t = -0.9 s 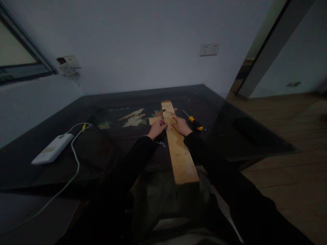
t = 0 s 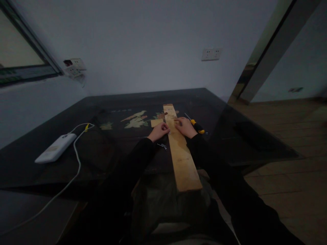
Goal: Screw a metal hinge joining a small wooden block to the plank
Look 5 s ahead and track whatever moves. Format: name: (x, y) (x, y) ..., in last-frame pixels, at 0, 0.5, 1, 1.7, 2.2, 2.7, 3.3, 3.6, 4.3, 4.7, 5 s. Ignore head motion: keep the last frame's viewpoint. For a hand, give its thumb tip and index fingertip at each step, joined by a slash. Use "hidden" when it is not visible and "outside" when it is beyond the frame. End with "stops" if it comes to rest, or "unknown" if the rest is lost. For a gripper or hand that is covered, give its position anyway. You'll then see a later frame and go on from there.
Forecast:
right hand: (175, 125)/(174, 122) (160, 145)/(160, 143) (156, 144)/(156, 144) (169, 122)/(169, 120) (170, 124)/(169, 123) (169, 125)/(168, 123) (170, 126)/(168, 125) (170, 127)/(168, 126) (169, 127)/(167, 127) (169, 126)/(167, 126) (172, 126)/(169, 124)

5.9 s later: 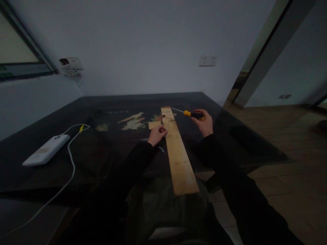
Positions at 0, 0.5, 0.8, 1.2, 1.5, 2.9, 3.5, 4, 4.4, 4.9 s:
yellow and black screwdriver: (188, 114) (190, 119) (190, 119) (179, 112) (169, 111) stops
right hand: (193, 118)/(195, 112) (197, 115)/(201, 111) (196, 116)/(200, 112) (181, 108)/(182, 98) (165, 107)/(163, 98) (160, 99)/(165, 94) (159, 98)/(165, 94) (162, 102)/(163, 99) (157, 98)/(165, 92) (163, 98)/(167, 93)

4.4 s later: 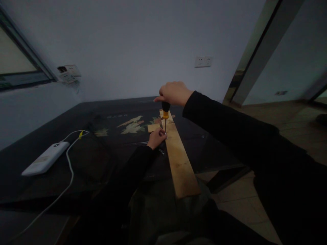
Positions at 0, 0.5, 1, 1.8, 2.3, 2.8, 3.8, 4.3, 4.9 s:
yellow and black screwdriver: (166, 114) (167, 113) (167, 113) (168, 114) (171, 113) stops
right hand: (154, 101)/(162, 95) (160, 101)/(164, 96) (159, 98)/(167, 95) (160, 98)/(166, 95) (164, 95)/(171, 93) (167, 94)/(174, 93) (169, 93)/(175, 95) (168, 92)/(174, 94) (168, 92)/(173, 97)

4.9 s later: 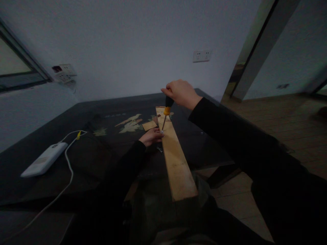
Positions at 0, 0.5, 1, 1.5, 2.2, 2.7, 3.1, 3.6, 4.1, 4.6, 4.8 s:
right hand: (162, 89)/(168, 94) (162, 100)/(163, 98) (163, 102)/(161, 99) (164, 105)/(160, 97) (160, 101)/(164, 96) (161, 101)/(162, 99) (160, 104)/(160, 96) (157, 95)/(165, 92) (160, 99)/(162, 97) (163, 105)/(160, 100) (160, 100)/(162, 98)

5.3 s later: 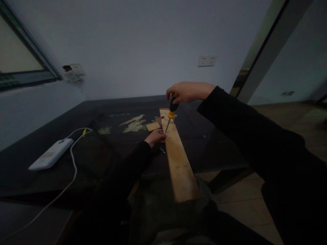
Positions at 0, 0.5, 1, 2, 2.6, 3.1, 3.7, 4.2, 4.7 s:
right hand: (170, 105)/(168, 100) (167, 105)/(170, 98) (165, 97)/(172, 96) (169, 106)/(168, 103) (168, 107)/(169, 101) (164, 97)/(173, 96) (168, 99)/(172, 98) (172, 105)/(170, 102) (169, 104)/(174, 99)

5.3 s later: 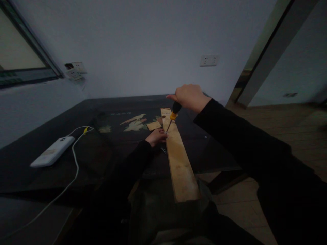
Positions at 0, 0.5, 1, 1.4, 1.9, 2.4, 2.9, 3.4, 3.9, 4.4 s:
right hand: (166, 98)/(175, 97) (173, 105)/(175, 104) (174, 110)/(171, 104) (168, 97)/(175, 97) (170, 101)/(172, 99) (173, 105)/(172, 99) (171, 102)/(176, 101) (175, 106)/(172, 100) (173, 106)/(170, 98) (170, 109)/(170, 99)

